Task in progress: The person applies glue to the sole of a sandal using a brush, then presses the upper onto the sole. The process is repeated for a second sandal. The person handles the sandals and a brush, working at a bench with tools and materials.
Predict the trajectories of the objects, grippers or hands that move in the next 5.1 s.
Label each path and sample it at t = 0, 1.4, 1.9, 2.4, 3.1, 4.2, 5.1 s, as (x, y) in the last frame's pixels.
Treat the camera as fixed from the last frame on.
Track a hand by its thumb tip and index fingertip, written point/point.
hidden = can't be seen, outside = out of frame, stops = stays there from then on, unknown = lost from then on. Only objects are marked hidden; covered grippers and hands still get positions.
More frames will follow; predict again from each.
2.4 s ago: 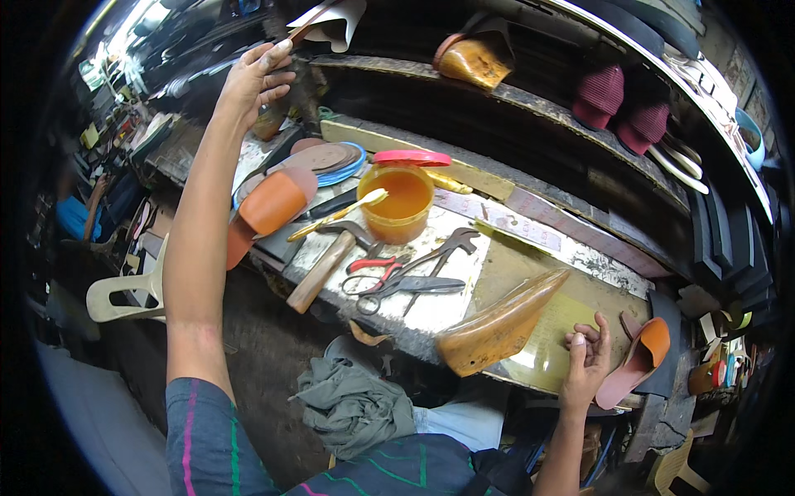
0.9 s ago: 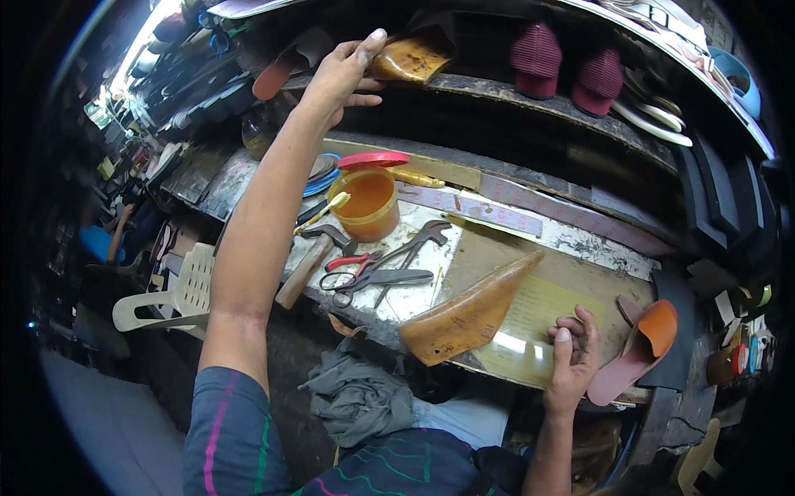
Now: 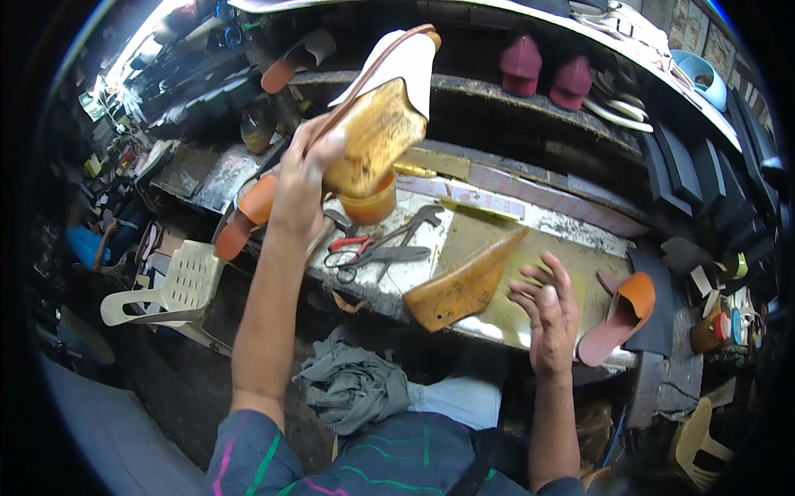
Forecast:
brown sandal with white strap: (379, 77) (504, 336) (496, 344) (472, 347) (460, 356) (456, 364) (490, 366)
wooden shoe last: (376, 134) (479, 388) (508, 374) (477, 391) (467, 397) (464, 406) hidden
yellow glue toothbrush: (323, 198) (323, 198) (324, 197) (331, 179) (346, 149) (412, 344) (442, 368)
left hand: (339, 130)/(338, 112) (423, 357)/(428, 340) (306, 226)/(303, 206) (310, 205)/(314, 190) (313, 157)/(325, 143) (364, 363)/(377, 346) (398, 386)/(415, 372)
right hand: (546, 288)/(544, 253) (546, 345)/(516, 312) (536, 334)/(502, 305) (504, 347)/(475, 315) (502, 352)/(460, 322) (493, 360)/(433, 333) (537, 345)/(478, 313)

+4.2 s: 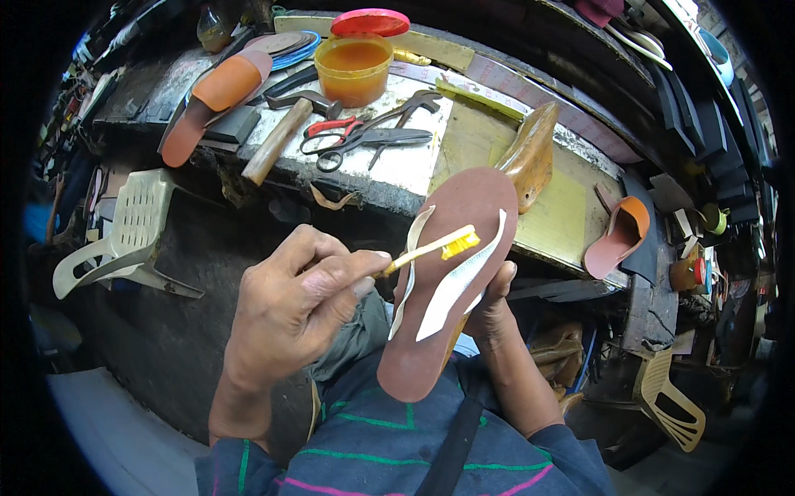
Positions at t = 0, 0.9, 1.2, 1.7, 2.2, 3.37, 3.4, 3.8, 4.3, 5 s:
brown sandal with white strap: (450, 279) (482, 282) (489, 276) (473, 283) (455, 283) (465, 238) (465, 237) (457, 255) (466, 265) (471, 272)
wooden shoe last: (457, 329) hidden hidden hidden hidden (428, 298) (428, 299) (424, 320) (448, 326) (463, 332)
yellow glue toothbrush: (426, 249) (464, 280) (441, 310) (444, 296) (430, 213) (324, 79) (337, 86) (414, 225) (414, 227) (398, 273)
left hand: (361, 281)/(379, 255) (408, 309)/(432, 288) (378, 339)/(413, 320) (386, 332)/(416, 303) (356, 247)/(372, 209) (287, 78)/(291, 75) (290, 92)/(296, 86) (358, 256)/(386, 231) (357, 235)/(385, 219) (335, 280)/(361, 266)
right hand: (511, 272)/(424, 242) (546, 258)/(473, 220) (560, 261)/(465, 223) (509, 292)/(441, 242) (514, 283)/(438, 238) (474, 274)/(455, 219) (474, 275)/(456, 220) (469, 298)/(447, 234) (507, 292)/(457, 237) (511, 297)/(460, 241)

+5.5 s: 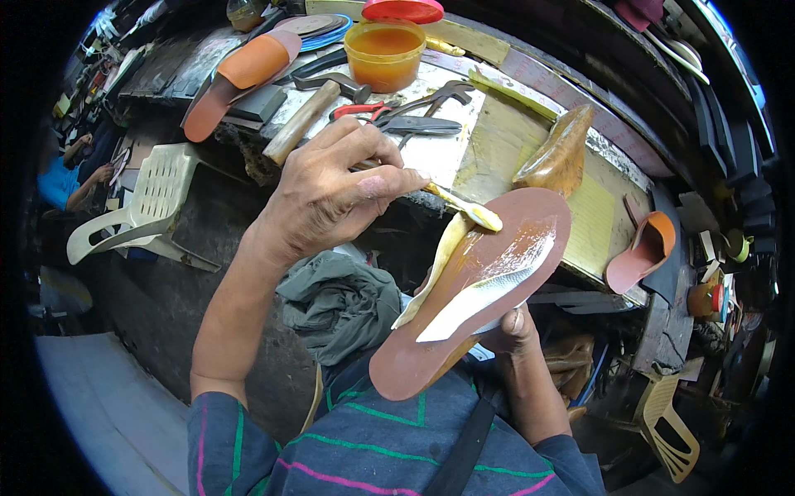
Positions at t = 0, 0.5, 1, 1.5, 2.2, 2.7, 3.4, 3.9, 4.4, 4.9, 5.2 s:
brown sandal with white strap: (475, 288) (481, 277) (477, 281) (487, 277) (500, 267) (493, 275) (498, 331) (475, 356) (470, 355) (530, 306) (556, 296)
wooden shoe last: (460, 352) (460, 345) (472, 338) (492, 323) hidden hidden hidden (478, 249) (480, 253) (546, 202) (548, 206)
yellow glue toothbrush: (457, 203) (404, 226) (445, 222) (421, 275) (388, 287) (410, 314) (434, 356) (385, 354) (370, 258) (368, 31) (362, 35)
left hand: (390, 183)/(423, 176) (349, 220)/(369, 201) (391, 219)/(408, 212) (366, 274)/(383, 259) (328, 316)/(335, 294) (375, 325)/(392, 313) (359, 352)/(395, 343) (328, 355)/(342, 346) (322, 274)/(329, 260) (333, 30)/(341, 21) (332, 29)/(335, 26)
right hand: (506, 323)/(456, 257) (514, 312)/(461, 244) (514, 300)/(467, 249) (537, 289)/(492, 241) (519, 325)/(489, 239) (494, 348)/(478, 259) (446, 360)/(480, 299) (451, 332)/(484, 303) (457, 339)/(497, 331) (523, 269)/(556, 244) (594, 261)/(575, 226)

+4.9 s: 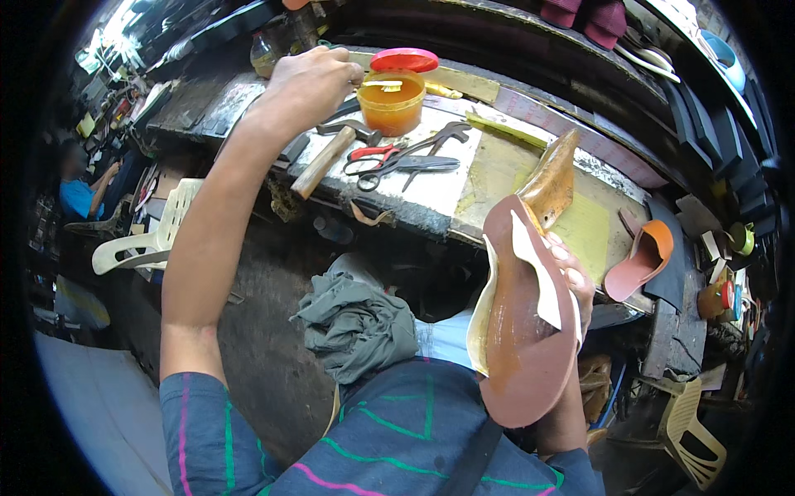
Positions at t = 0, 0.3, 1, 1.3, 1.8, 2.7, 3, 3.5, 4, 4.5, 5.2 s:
brown sandal with white strap: (527, 312) (552, 303) (527, 310) (527, 317) (520, 321) (518, 326) (533, 322) (558, 308) (492, 324) (502, 306) (514, 308)
wooden shoe last: (533, 218) (536, 222) (542, 229) (544, 234) (536, 234) (532, 239) (557, 238) (525, 312) (488, 375) (489, 362) (487, 354)
yellow glue toothbrush: (375, 83) (369, 86) (445, 333) (446, 302) (453, 265) (462, 255) (462, 306) (445, 238) (468, 261) (404, 328) (426, 355)
left hand: (346, 82)/(353, 74) (346, 81)/(348, 78) (378, 326)/(403, 295) (397, 303)/(417, 285) (405, 265)/(420, 249) (412, 251)/(430, 239) (400, 300)/(424, 292) (374, 297)/(397, 274) (403, 282)/(421, 263) (348, 324)/(372, 309) (378, 341)/(404, 326)
right hand: (518, 281)/(545, 254) (585, 268)/(565, 239) (504, 302)/(554, 262) (505, 306)/(547, 273) (512, 310)/(547, 286) (509, 309)/(543, 288) (516, 309)/(565, 281) (501, 331)/(539, 275) (543, 336)/(492, 281) (539, 327)/(504, 270) (576, 307)/(492, 259)

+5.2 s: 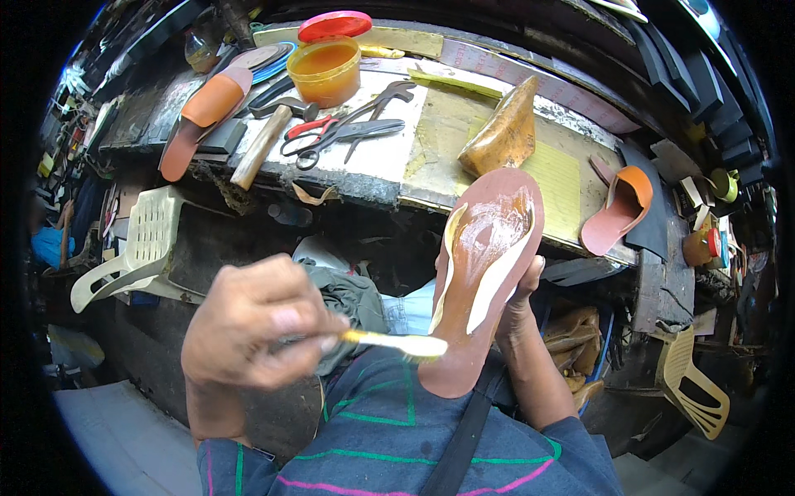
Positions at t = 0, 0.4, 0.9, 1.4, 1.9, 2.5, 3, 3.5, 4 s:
brown sandal with white strap: (482, 275) (469, 261) (491, 218) (425, 116) (278, 28) outside outside (446, 151) (579, 146)
wooden shoe last: (459, 329) (459, 325) (477, 280) (408, 185) (289, 99) outside outside (415, 217) (476, 237)
yellow glue toothbrush: (388, 341) (409, 271) (268, 83) (274, 102) stops
left hand: (331, 334)/(353, 316) (357, 286)/(362, 280) (252, 113)/(259, 96) (354, 271)/(360, 193) (290, 153)/(300, 129) outside (284, 15)/(284, 13) (394, 265)/(385, 195) (412, 301)/(407, 235)
right hand: (551, 269)/(453, 222) (526, 260)/(470, 222) (568, 214)/(511, 181) (521, 94)/(461, 82) (457, 47)/(442, 35) (547, 159)/(547, 146) (558, 140)/(555, 127) (545, 119)/(508, 96) (661, 164)/(625, 132)

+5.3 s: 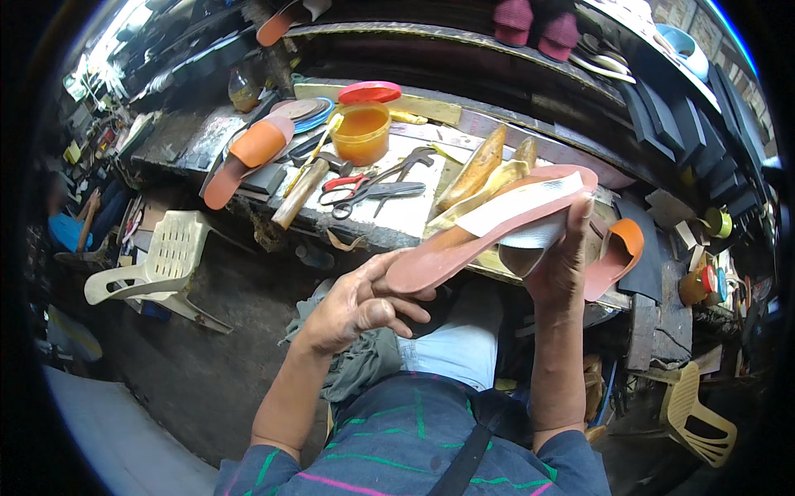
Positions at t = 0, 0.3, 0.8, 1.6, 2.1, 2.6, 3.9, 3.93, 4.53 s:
brown sandal with white strap: (494, 223) (447, 220) (346, 134) (343, 2) (332, 6) (326, 13) stops
brown sandal with orange strap: (248, 157) (248, 157) (248, 157) (248, 157) (248, 157) (248, 157) (531, 280) (536, 283) (619, 262)
left hand: (384, 313)/(411, 255) (379, 325)/(385, 271) (296, 231)/(327, 205) (325, 12)/(317, 27) (319, 17)/(313, 30) (311, 45)/(292, 37) (467, 321)/(464, 301) (471, 320)/(467, 298) (534, 266)/(549, 217)
right hand: (593, 203)/(537, 173) (518, 192)/(494, 159) (513, 124)/(495, 108) (555, 234)/(560, 218) (557, 233)/(560, 218) (559, 231)/(562, 218) (630, 257)/(562, 200) (632, 259)/(567, 203) (679, 284)/(642, 227)

